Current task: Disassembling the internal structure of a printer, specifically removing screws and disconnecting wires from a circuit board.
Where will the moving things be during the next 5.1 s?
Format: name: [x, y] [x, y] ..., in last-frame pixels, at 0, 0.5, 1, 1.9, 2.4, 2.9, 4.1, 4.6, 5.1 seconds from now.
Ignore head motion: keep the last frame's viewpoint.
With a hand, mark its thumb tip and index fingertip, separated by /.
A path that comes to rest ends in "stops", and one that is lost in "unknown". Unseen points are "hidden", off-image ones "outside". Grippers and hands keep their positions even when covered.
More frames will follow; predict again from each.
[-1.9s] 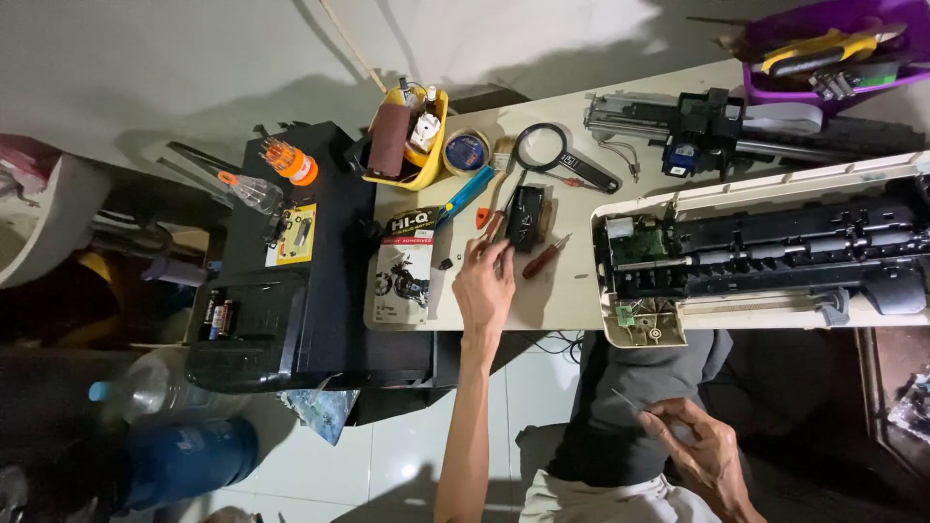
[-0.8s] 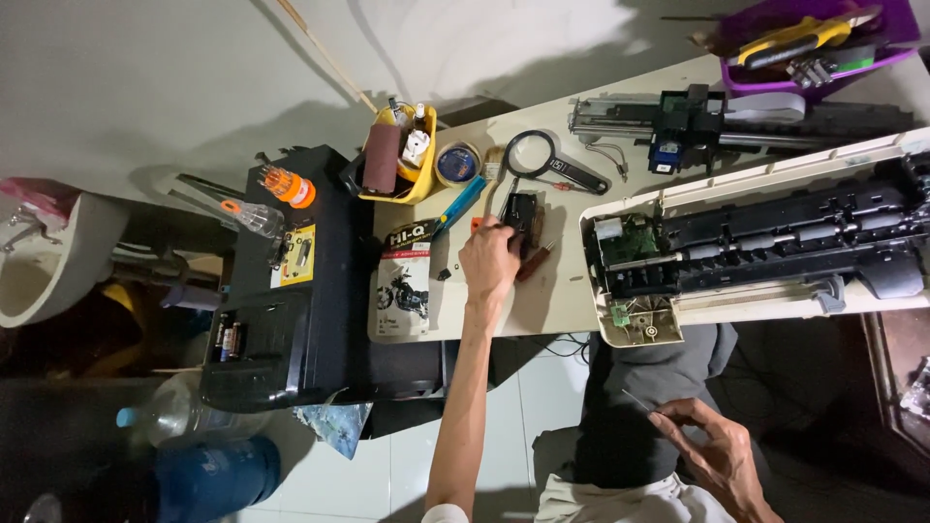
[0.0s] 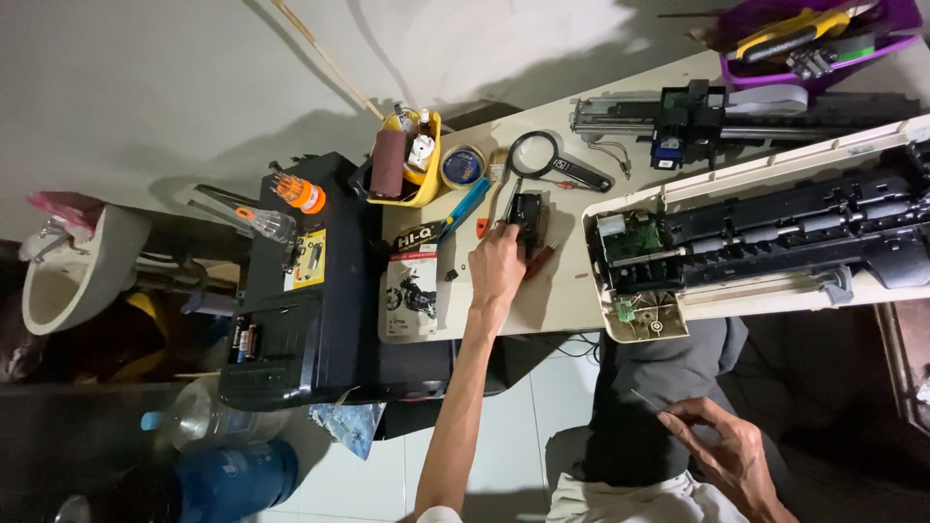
thin metal rod tool: [645, 401] [647, 399] [637, 391] [653, 383] [679, 355] [674, 363] [663, 359] [664, 358] [681, 363]
left hand: [508, 248]/[515, 234] [486, 256]/[487, 236] [550, 325]/[551, 297] [569, 307]/[563, 294] [608, 324]/[610, 308] [620, 340]/[628, 328] [631, 340]/[640, 343] [639, 344]/[646, 347] [653, 344]/[659, 342]
right hand: [665, 423]/[668, 423] [663, 421]/[668, 417] [658, 410]/[663, 409] [668, 402]/[673, 402] [689, 371]/[696, 369] [685, 379]/[691, 377] [682, 372]/[685, 365] [681, 371]/[682, 369] [701, 370]/[698, 374]

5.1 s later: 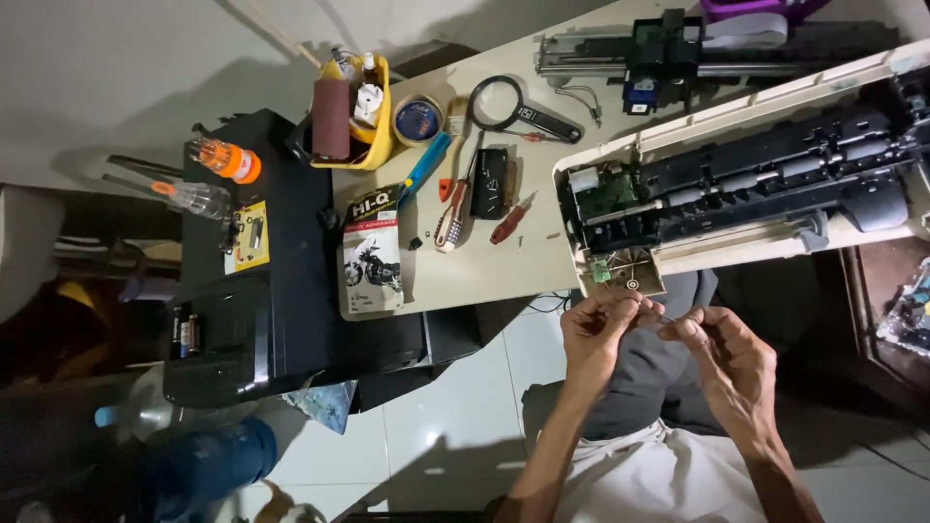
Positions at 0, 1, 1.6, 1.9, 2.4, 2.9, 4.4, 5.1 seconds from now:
thin metal rod tool: [663, 320] [670, 313] [662, 292] [658, 291] [658, 294] [657, 303] [696, 313] [686, 312]
left hand: [634, 302]/[641, 300] [643, 296]/[651, 295] [647, 291]/[649, 279] [649, 296]/[640, 269] [634, 286]/[635, 268] [587, 275]/[593, 269] [471, 191]/[471, 177] [422, 208]/[413, 204]
right hand: [683, 325]/[679, 330] [680, 321]/[695, 315] [679, 308]/[685, 307] [679, 307]/[680, 306] [676, 303]/[675, 303] [675, 313]/[682, 314] [715, 325]/[712, 324] [704, 325]/[703, 326]

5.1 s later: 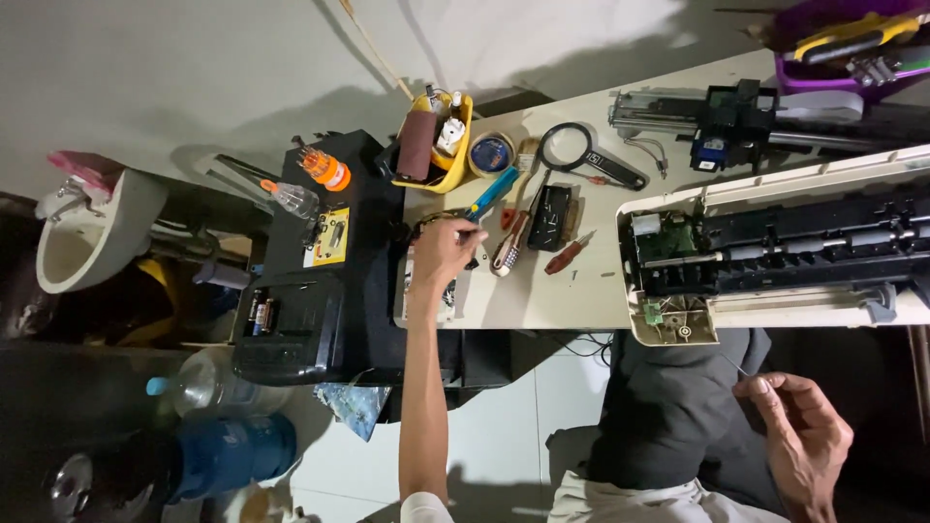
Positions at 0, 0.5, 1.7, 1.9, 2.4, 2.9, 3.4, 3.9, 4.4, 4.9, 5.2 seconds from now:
thin metal rod tool: [738, 369] [750, 370] [748, 370] [750, 369] [752, 372] [755, 375] [746, 376] [743, 375] [741, 362] [729, 321] [731, 324]
tiny metal screw: hidden hidden hidden hidden hidden hidden [552, 206] [563, 226] [611, 268] [701, 314] [705, 318]
left hand: [486, 235]/[478, 230] [513, 235]/[508, 217] [528, 211]/[546, 195] [528, 211]/[542, 192] [534, 210]/[537, 198] [544, 209]/[542, 196] [551, 215]/[553, 193] [558, 232]/[559, 231] [603, 261]/[609, 278] [689, 314]/[688, 302] [691, 313]/[692, 301]
right hand: [757, 384]/[755, 386] [771, 388]/[768, 392] [770, 389]/[767, 392] [772, 391]/[768, 393] [774, 393]/[769, 394] [771, 393]/[772, 394] [766, 397]/[763, 395] [764, 398]/[759, 394] [755, 375]/[758, 380] [751, 324]/[763, 323] [755, 326]/[764, 325]

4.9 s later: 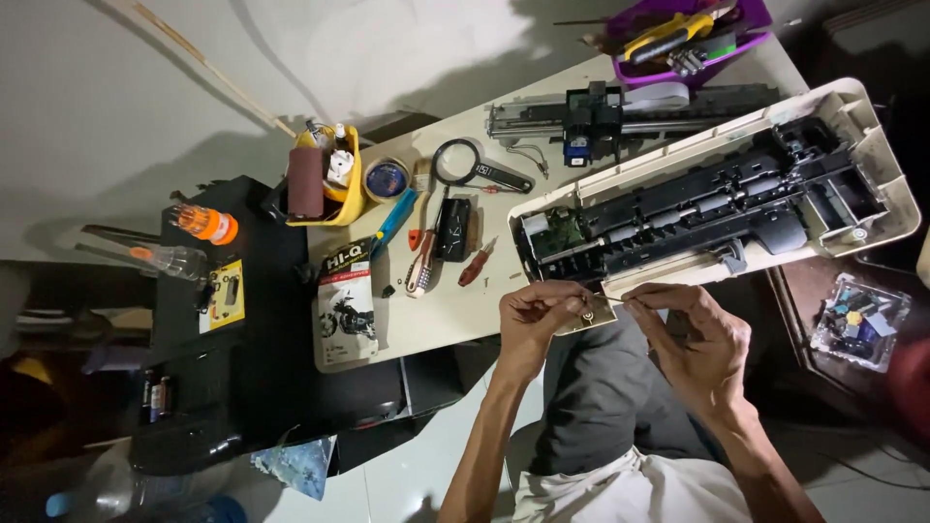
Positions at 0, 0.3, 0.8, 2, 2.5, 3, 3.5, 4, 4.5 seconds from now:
thin metal rod tool: [612, 299] [614, 302] [611, 301] [618, 313] [623, 322] [622, 306] [624, 312] [612, 300] [585, 280]
tiny metal screw: [593, 296] [597, 299] [598, 300] [603, 318] [614, 322] [607, 311] [629, 327] [621, 311] [584, 284]
left hand: [582, 299]/[580, 288] [585, 298]/[584, 287] [594, 302]/[586, 286] [598, 320]/[595, 311] [602, 323]/[600, 311] [603, 316]/[600, 301] [637, 334]/[625, 321] [630, 316]/[618, 305] [583, 291]/[583, 282]
right hand: [630, 298]/[638, 296] [633, 299]/[640, 297] [628, 298]/[635, 296] [630, 310]/[636, 307] [697, 363]/[641, 326] [639, 304]/[640, 300] [626, 307]/[623, 301] [619, 290]/[613, 285] [593, 275]/[590, 261]

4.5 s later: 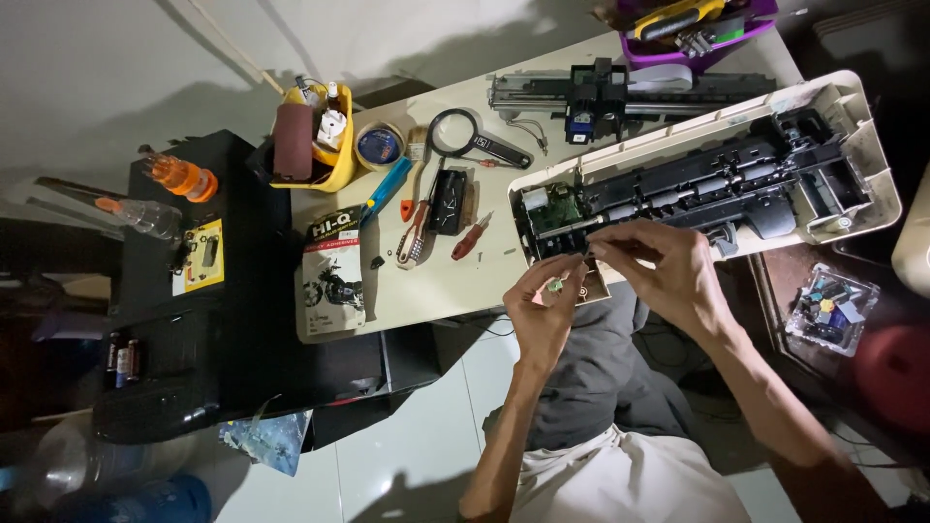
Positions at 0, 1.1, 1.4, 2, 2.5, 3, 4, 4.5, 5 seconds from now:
thin metal rod tool: [589, 254] [548, 244] [542, 237] hidden hidden hidden hidden hidden hidden
left hand: [584, 265]/[585, 257] [516, 250]/[521, 235] [506, 243]/[512, 231] [516, 243]/[520, 233] [517, 241]/[520, 231] [514, 240]/[520, 230] [515, 242]/[522, 230] [524, 238]/[521, 225] [538, 245]/[535, 237]
right hand: [597, 248]/[595, 235] [550, 229]/[553, 224] [541, 227]/[542, 222] [540, 231]/[537, 226] [544, 236]/[542, 228] [542, 232]/[542, 230] [545, 237]/[545, 235] stops

